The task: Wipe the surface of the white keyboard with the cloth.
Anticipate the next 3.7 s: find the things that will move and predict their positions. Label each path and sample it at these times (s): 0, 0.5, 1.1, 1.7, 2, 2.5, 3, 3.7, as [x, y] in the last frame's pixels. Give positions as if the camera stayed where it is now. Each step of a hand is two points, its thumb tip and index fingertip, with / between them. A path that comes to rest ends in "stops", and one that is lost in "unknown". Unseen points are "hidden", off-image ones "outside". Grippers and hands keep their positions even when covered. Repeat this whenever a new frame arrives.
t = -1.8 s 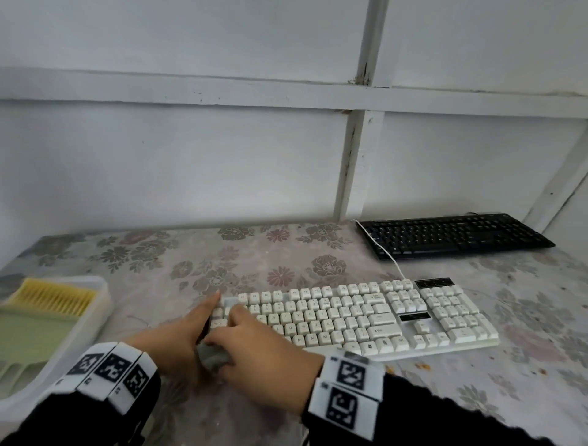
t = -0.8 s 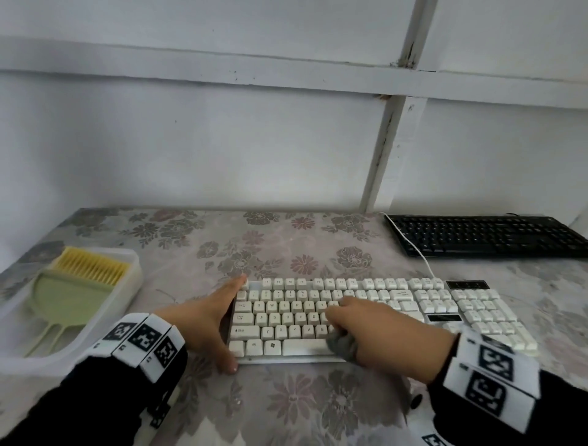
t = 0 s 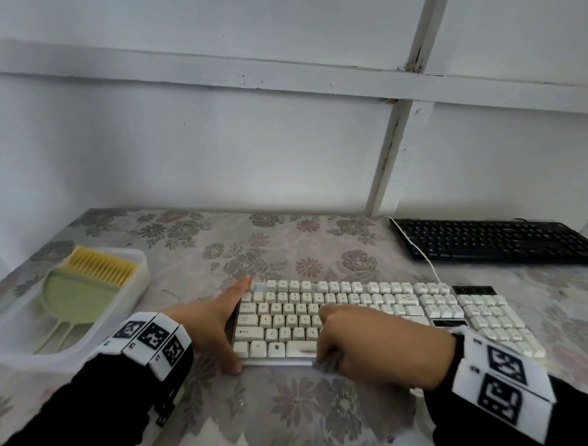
grey cloth: [329, 361] [304, 354] [402, 357] [374, 351] [418, 353] [395, 354] [428, 356] [476, 351]
right hand: [317, 353]/[309, 356] [308, 364]/[286, 364] [405, 361]/[389, 366] [380, 368]/[354, 359] [423, 370]/[403, 368] [397, 368]/[379, 365] [433, 366]/[411, 364] [473, 355]/[459, 356]

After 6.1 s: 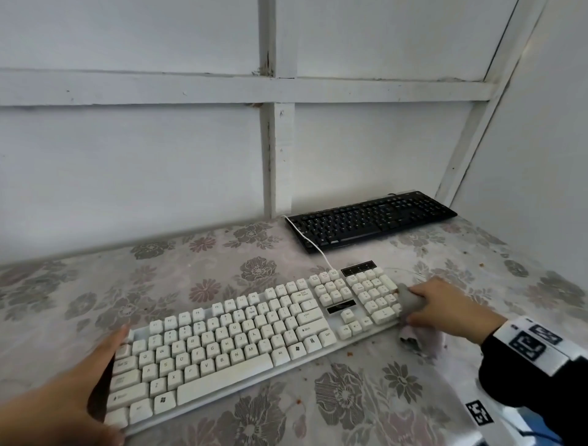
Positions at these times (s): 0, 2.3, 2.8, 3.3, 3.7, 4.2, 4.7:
grey cloth: hidden hidden hidden hidden [411, 285] [400, 321] [422, 305]

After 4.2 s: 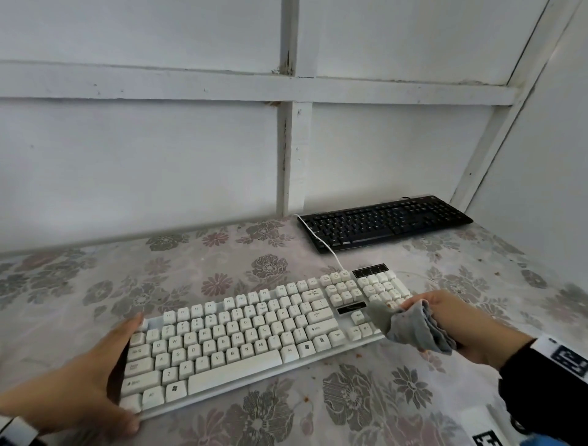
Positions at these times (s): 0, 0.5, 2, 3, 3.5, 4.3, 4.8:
grey cloth: [412, 326] [436, 311] [267, 336] outside outside outside outside
left hand: [136, 430]/[144, 309] [135, 436]/[142, 307] [29, 424]/[83, 289] outside outside outside outside
right hand: [410, 317]/[400, 331] [427, 301]/[413, 313] [244, 319]/[233, 303] outside outside outside [41, 321]/[87, 281]

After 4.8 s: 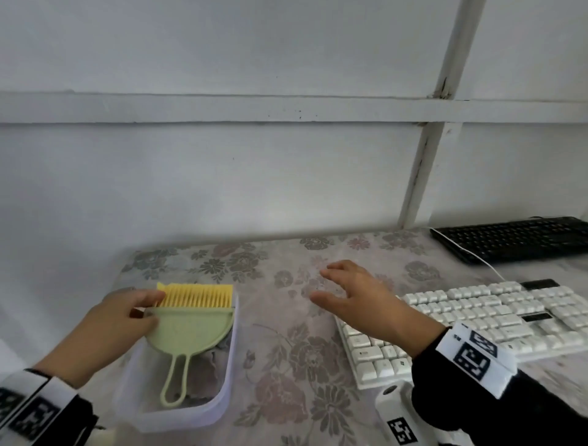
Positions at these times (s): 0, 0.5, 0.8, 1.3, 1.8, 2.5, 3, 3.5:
white keyboard: [482, 326] [482, 326] [482, 326] [494, 326] [447, 322] [380, 288] [362, 267] [355, 254]
green dustpan and yellow-bristled brush set: [189, 326] [168, 320] stops
left hand: [156, 324]/[164, 298] [313, 302]/[305, 264] [447, 358]/[353, 290] [409, 375]/[340, 302] [368, 351]/[309, 295] [300, 325]/[267, 294] [296, 292]/[265, 269] [293, 273]/[264, 257]
right hand: [311, 289]/[317, 264] [523, 294]/[523, 276] outside/[584, 290] outside/[574, 292] [554, 335]/[535, 292] [473, 296]/[463, 272] [446, 273]/[445, 254] [430, 260]/[436, 250]

